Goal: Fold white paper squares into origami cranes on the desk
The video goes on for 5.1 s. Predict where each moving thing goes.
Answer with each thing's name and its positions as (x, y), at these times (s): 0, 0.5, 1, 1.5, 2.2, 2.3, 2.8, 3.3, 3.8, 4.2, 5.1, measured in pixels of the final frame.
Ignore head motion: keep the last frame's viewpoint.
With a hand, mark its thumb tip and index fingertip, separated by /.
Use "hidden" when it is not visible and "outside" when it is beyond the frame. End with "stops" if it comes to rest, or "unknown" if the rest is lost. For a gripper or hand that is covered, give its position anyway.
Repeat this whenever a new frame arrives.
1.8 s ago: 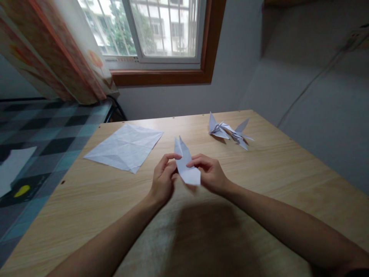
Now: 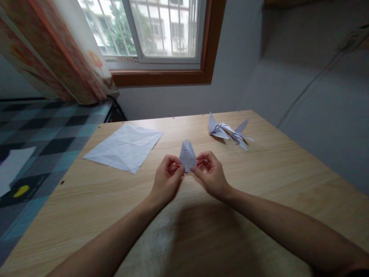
white origami paper crane: (187, 157) (189, 163) (192, 168) (192, 168) (192, 167) (192, 167) (192, 166) (191, 166) (190, 166) (193, 161) (190, 171)
left hand: (186, 168)/(178, 164) (192, 173)/(188, 164) (193, 176)/(190, 167) (194, 175)/(189, 168) (194, 176)/(189, 170) (194, 176)/(189, 170) (193, 175)/(189, 169) (192, 173)/(188, 168) (192, 173)/(188, 169) (186, 170)/(180, 174) (190, 174)/(190, 177)
right hand: (190, 168)/(197, 161) (195, 165)/(198, 155) (200, 158)/(199, 153) (200, 160)/(199, 153) (201, 157)/(198, 159) (201, 157)/(199, 159) (201, 156)/(199, 160) (199, 156)/(199, 160) (193, 162)/(198, 155) (197, 157)/(198, 156) (186, 178)/(194, 171)

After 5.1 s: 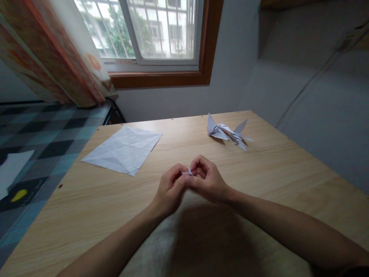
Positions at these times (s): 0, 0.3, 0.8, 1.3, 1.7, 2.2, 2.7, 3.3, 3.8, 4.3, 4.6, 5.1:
white origami paper crane: (189, 172) (188, 174) (187, 157) (187, 153) (198, 147) (209, 131) (210, 135) stops
creased white paper square: (124, 149) (124, 149) (124, 149) (124, 149) (124, 149) (124, 149) (132, 151) (187, 180) (188, 179) (184, 175) (190, 183) (188, 169)
left hand: (189, 175)/(189, 179) (189, 174)/(186, 180) (173, 160)/(166, 162) (164, 157)/(156, 158) (165, 156)/(157, 155) (163, 158)/(160, 154) (164, 171)/(158, 163) (170, 186)/(173, 172) (169, 183)/(166, 161) (160, 175)/(150, 150) (168, 188)/(172, 185) (161, 172)/(153, 151)
right hand: (185, 180)/(193, 173) (187, 173)/(192, 174) (204, 150)/(211, 149) (208, 147)/(213, 145) (212, 145)/(212, 141) (213, 144)/(216, 132) (213, 161)/(214, 152) (200, 176)/(201, 170) (204, 166)/(204, 156) (213, 172)/(212, 178) (214, 183)/(209, 179) (215, 162)/(220, 146)

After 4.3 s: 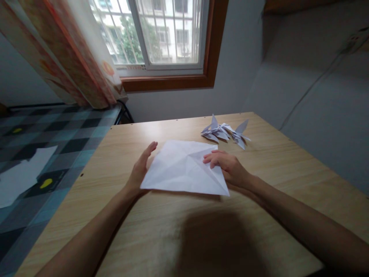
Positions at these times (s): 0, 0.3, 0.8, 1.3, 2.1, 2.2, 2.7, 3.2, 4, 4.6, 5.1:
creased white paper square: (186, 166) (191, 175) (190, 162) (190, 164) (187, 163) (186, 164) (174, 162) (174, 164) (176, 148) (185, 165) (184, 165)
left hand: (165, 167)/(157, 146) (172, 180)/(176, 178) (166, 166)/(160, 147) (184, 192)/(188, 170) (179, 181)/(180, 173) (180, 182)/(180, 174) (177, 175)/(181, 168) (181, 181)/(186, 173) unknown
right hand: (212, 166)/(211, 171) (214, 177)/(209, 173) (215, 158)/(220, 144) (201, 187)/(195, 166) (205, 177)/(203, 177) (199, 177)/(198, 178) (197, 171)/(191, 157) (199, 176)/(198, 178) (199, 174)/(188, 172) (197, 176)/(192, 174) (197, 179)/(191, 174)

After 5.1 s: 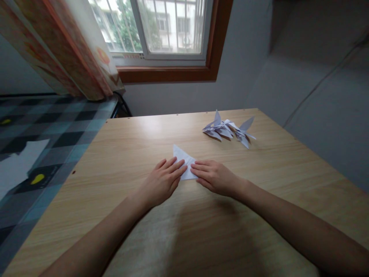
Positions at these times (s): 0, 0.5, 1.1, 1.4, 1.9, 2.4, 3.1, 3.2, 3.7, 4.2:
creased white paper square: (184, 164) (185, 164) (193, 163) (193, 164) (185, 163) (187, 165) (190, 170) stops
left hand: (180, 178)/(187, 168) (182, 180)/(185, 169) (182, 167)/(183, 178) (174, 160)/(174, 174) unknown
right hand: (198, 179)/(191, 173) (205, 172)/(204, 176) (193, 170)/(192, 169) (196, 162)/(198, 171) (187, 178)/(182, 168) (190, 174)/(188, 164) (203, 163)/(195, 161) (206, 164)/(198, 166) (192, 193)/(186, 165) (192, 186)/(194, 178)

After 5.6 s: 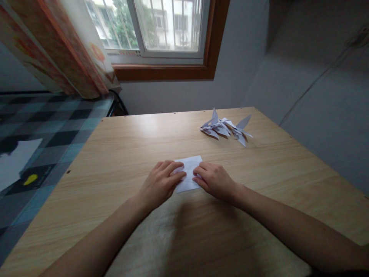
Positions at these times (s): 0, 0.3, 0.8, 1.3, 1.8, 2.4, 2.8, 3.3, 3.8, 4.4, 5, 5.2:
creased white paper square: (188, 173) (190, 173) (188, 171) (188, 171) (188, 171) (189, 171) (187, 172) (190, 170) (190, 166) stops
left hand: (180, 178)/(185, 176) (187, 190)/(185, 183) (181, 182)/(180, 174) (186, 192)/(183, 173) (184, 186)/(184, 173) (186, 187)/(184, 172) (189, 192)/(185, 158) (186, 184)/(179, 182) (185, 179)/(180, 181) (176, 174)/(175, 178) (183, 180)/(183, 176) (180, 180)/(188, 174)
right hand: (194, 178)/(196, 178) (198, 169)/(196, 168) (207, 169)/(194, 163) (200, 167)/(191, 166) (196, 169)/(190, 166) (202, 171)/(192, 166) (196, 202)/(202, 185) (199, 196)/(200, 176) (201, 175)/(200, 179) (200, 175)/(200, 176) (188, 183)/(184, 177) (189, 182)/(185, 178)

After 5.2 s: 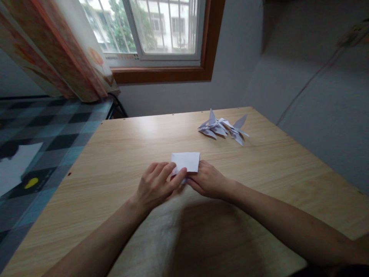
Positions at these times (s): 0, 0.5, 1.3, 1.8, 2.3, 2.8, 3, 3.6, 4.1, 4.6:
creased white paper square: (186, 165) (187, 165) (188, 163) (188, 164) (185, 163) (186, 161) (185, 161) (188, 157) stops
left hand: (179, 179)/(186, 174) (173, 182)/(178, 175) (183, 163)/(186, 155) (178, 164)/(195, 147) (181, 161)/(176, 160) (179, 152)/(189, 139) (177, 147)/(180, 133) (187, 176)/(188, 176) (187, 174)/(187, 171) (185, 173)/(187, 175)
right hand: (187, 182)/(184, 178) (192, 181)/(189, 176) (193, 173)/(190, 173) (189, 181)/(188, 175) (193, 176)/(197, 179) (190, 178)/(186, 174) (188, 182)/(185, 173) (195, 174)/(187, 163) (195, 174)/(192, 174) (196, 161)/(198, 163)

